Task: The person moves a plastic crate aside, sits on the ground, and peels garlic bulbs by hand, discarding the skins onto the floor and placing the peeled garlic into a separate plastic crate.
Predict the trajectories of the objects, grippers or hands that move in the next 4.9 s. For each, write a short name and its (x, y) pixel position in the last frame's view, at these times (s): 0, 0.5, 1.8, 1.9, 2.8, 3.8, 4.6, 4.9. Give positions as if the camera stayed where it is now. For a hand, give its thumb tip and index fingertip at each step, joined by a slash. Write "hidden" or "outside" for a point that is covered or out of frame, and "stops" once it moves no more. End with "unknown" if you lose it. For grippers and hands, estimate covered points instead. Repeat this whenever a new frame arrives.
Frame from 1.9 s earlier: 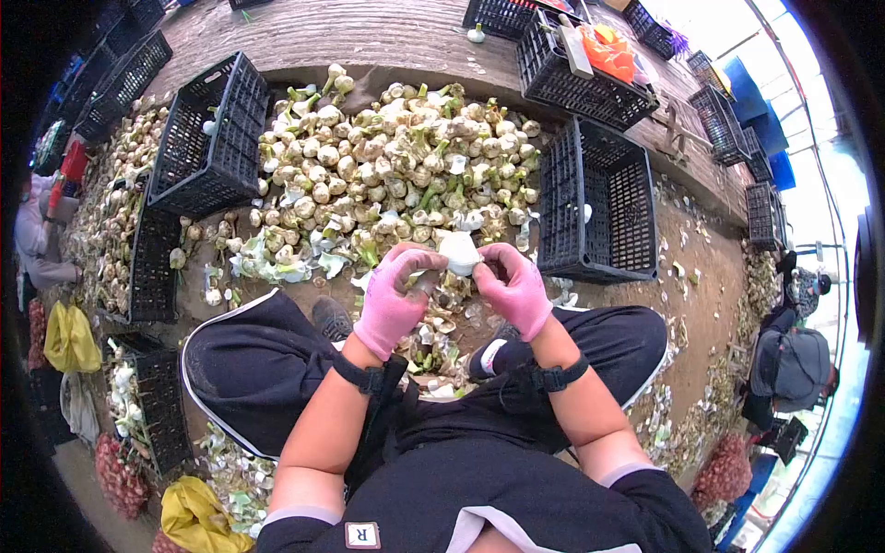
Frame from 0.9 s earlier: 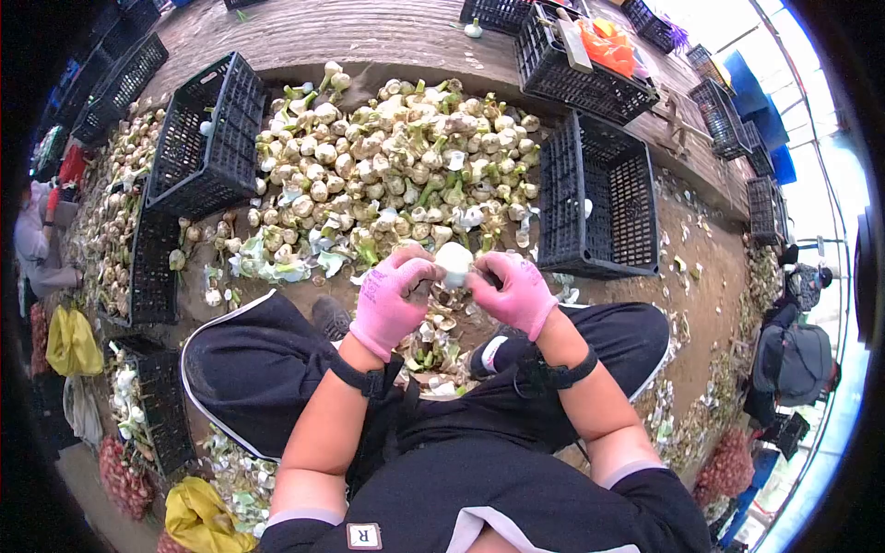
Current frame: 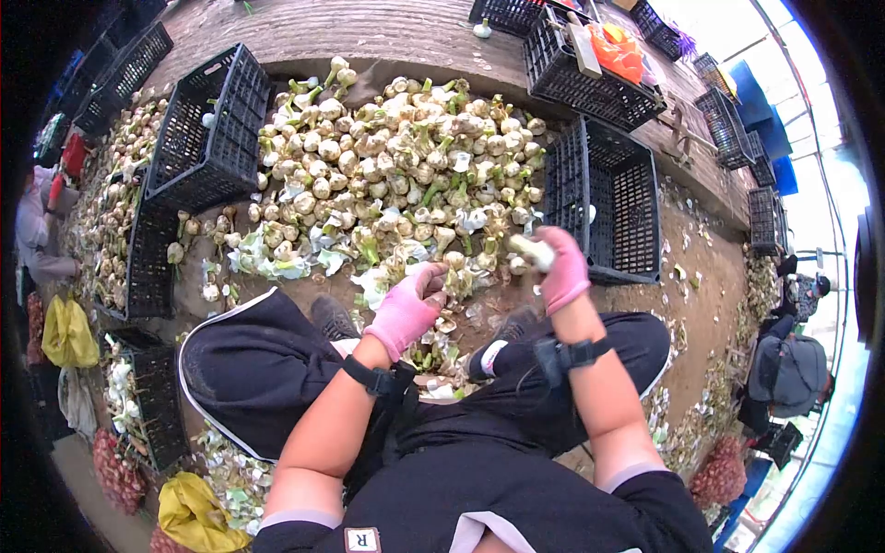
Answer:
garlic bulb: (538, 254) (634, 188) hidden hidden hidden hidden hidden hidden
garlic bulb: hidden hidden (443, 256) (446, 251) (464, 272) (453, 251) (467, 263) (465, 255)
left hand: (443, 295)/(441, 268) (455, 308)/(454, 285) (423, 242)/(425, 233) (421, 240)/(426, 229) (442, 292)/(459, 281) (428, 262)/(426, 246) (455, 281)/(448, 270) (454, 280)/(448, 266)
right hand: (542, 232)/(540, 232) (642, 177)/(634, 188) (450, 277)/(443, 238) (460, 257)/(448, 235) (485, 241)/(457, 249) (506, 266)/(502, 241) (486, 275)/(482, 263) (480, 273)/(476, 262)

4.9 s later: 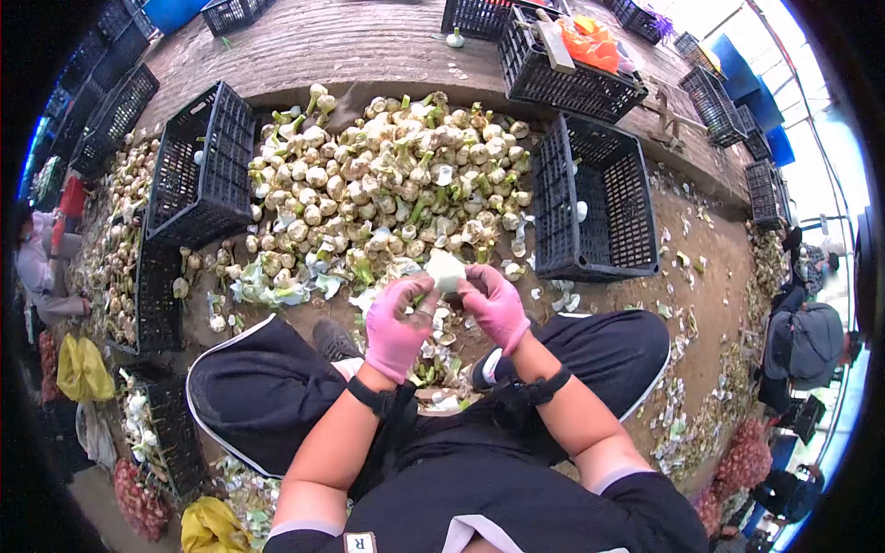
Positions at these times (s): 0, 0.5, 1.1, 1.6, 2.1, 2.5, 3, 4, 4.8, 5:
garlic bulb: (444, 270) (440, 273) (541, 234) hidden hidden hidden hidden hidden hidden hidden
garlic bulb: hidden hidden hidden hidden hidden hidden (445, 258) (456, 282) (462, 310) (457, 343)
left hand: (435, 295)/(427, 282) (417, 287)/(412, 279) (451, 302)/(449, 278) (376, 219)/(361, 200) (412, 201)/(418, 189) (408, 248)/(410, 228) (431, 246)/(428, 217) (412, 286)/(418, 256) (413, 305)/(427, 298) (392, 288)/(402, 281)
right hand: (462, 286)/(458, 275) (475, 281)/(473, 285) (543, 230)/(537, 215) (500, 182)/(498, 179) (428, 201)/(441, 210) (437, 200)/(452, 202) (444, 228)/(439, 229) (433, 333)/(448, 279) (457, 297)/(439, 285) (459, 314)/(418, 295)

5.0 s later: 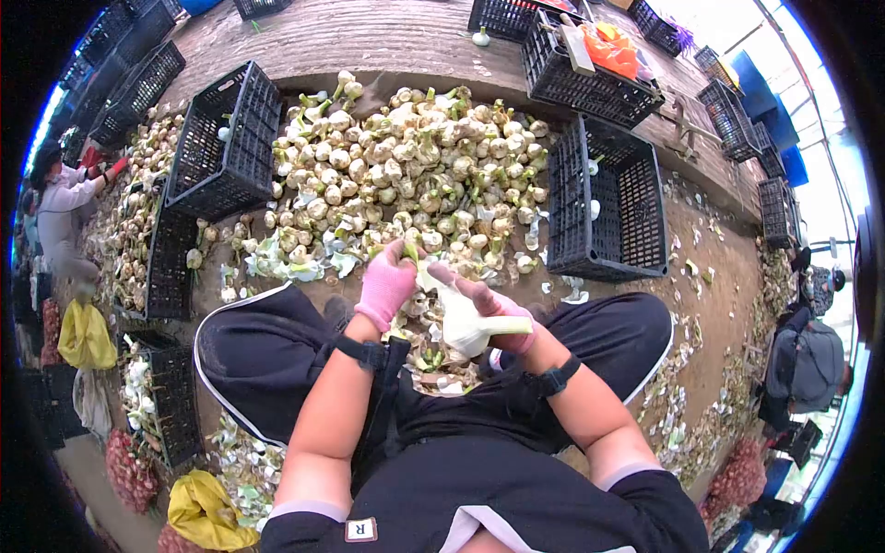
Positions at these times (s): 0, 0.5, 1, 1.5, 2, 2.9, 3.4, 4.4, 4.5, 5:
garlic bulb: (466, 328) (477, 268) (432, 243) (618, 253) stops
garlic bulb: hidden hidden hidden hidden hidden (469, 250) (469, 280) (465, 252) (455, 239) (463, 273)
left hand: (409, 262)/(420, 256) (458, 291)/(474, 275) (401, 256)/(401, 243) (494, 238)/(481, 215) (434, 203)/(428, 198) (447, 229)/(455, 213) (453, 290)/(468, 284) (443, 257)/(439, 248) (428, 248)/(427, 238) (447, 270)/(452, 247)
right hand: (475, 283)/(435, 267) (504, 255)/(509, 235) (484, 284)/(479, 266) (461, 313)/(465, 299) (460, 295)/(460, 285) (471, 271)/(480, 257) (489, 257)/(467, 238) (497, 251)/(486, 234) (519, 249)/(497, 235) (454, 292)/(461, 258)

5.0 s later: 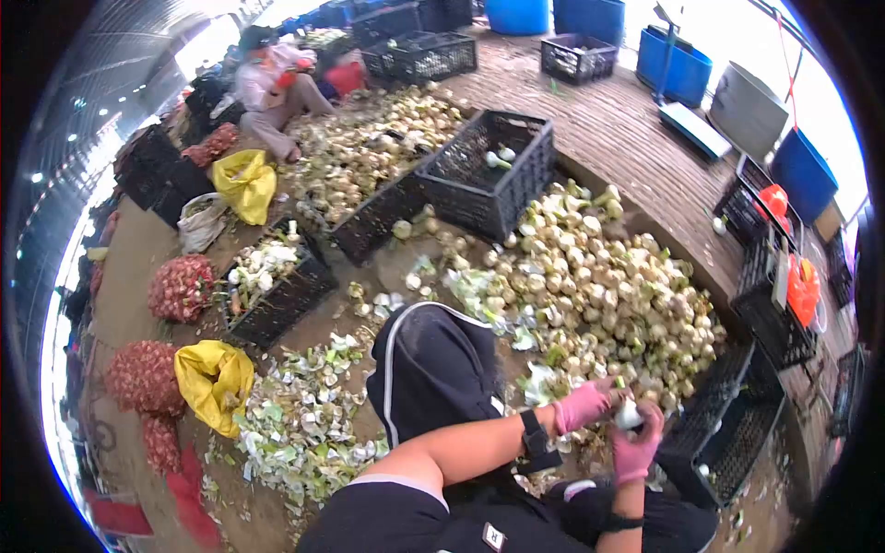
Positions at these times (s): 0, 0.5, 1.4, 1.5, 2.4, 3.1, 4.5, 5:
garlic bulb: (628, 415) (635, 411) (628, 418) (629, 409) (656, 437) (656, 435) hidden hidden
left hand: (617, 405)/(633, 392) (615, 406)/(627, 399) (616, 429)/(632, 414) (621, 409)/(625, 399) (557, 427)/(570, 407) (597, 423)/(605, 423) (633, 391)/(638, 385) (619, 398)/(629, 391)
right hand: (612, 424)/(638, 404) (656, 413)/(640, 396) (645, 418)/(645, 405) (649, 419)/(651, 406) (672, 419)/(670, 420) (666, 419)/(670, 415) (627, 426)/(642, 410) (643, 424)/(644, 400)

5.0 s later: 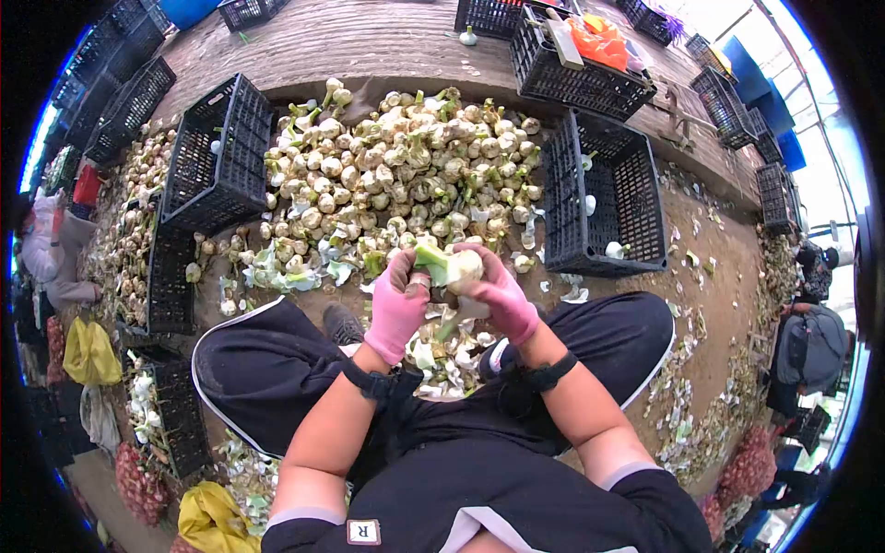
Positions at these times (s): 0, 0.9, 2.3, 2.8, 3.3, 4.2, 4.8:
garlic bulb: hidden hidden (512, 271) (480, 275) (479, 280) (490, 277) (497, 275)
garlic bulb: (462, 270) (443, 340) (429, 250) (449, 251) (447, 253) (458, 257) (445, 256)
left hand: (426, 272)/(432, 256) (413, 274)/(415, 264) (399, 258)/(404, 251) (433, 272)/(428, 266) (431, 273)/(426, 269) (442, 280)/(451, 271) (428, 272)/(446, 268)
right hand: (467, 281)/(457, 253) (457, 352)/(432, 336) (516, 246)/(511, 247) (450, 273)/(462, 258) (463, 276)/(468, 271) (474, 272)/(483, 264) (518, 234)/(496, 230)

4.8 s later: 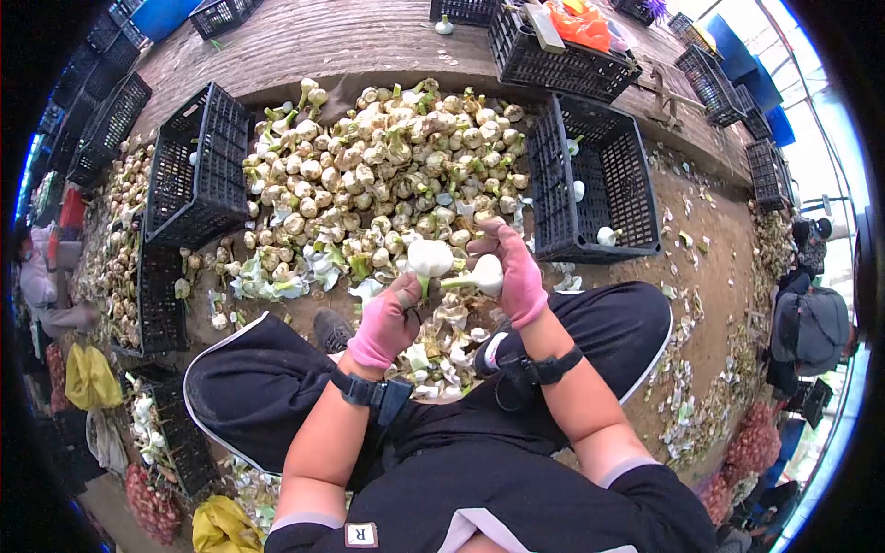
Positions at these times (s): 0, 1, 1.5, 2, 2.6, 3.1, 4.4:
garlic bulb: (485, 274) (278, 186) hidden hidden hidden hidden hidden
garlic bulb: (429, 259) (251, 155) hidden hidden hidden hidden hidden
garlic bulb: hidden hidden hidden hidden (455, 242) (446, 267) (455, 325)
left hand: (412, 277)/(431, 270) (252, 184)/(266, 166) (354, 178)/(350, 159) (434, 178)/(439, 170) (420, 223)/(427, 209) (420, 260)/(417, 232) (393, 272)/(397, 258)
right hand: (504, 230)/(481, 227) (481, 247)/(471, 242) (467, 253)/(458, 250) (464, 252)/(454, 249) (448, 252)/(462, 222) (447, 289)/(449, 270) (460, 277)/(417, 270)

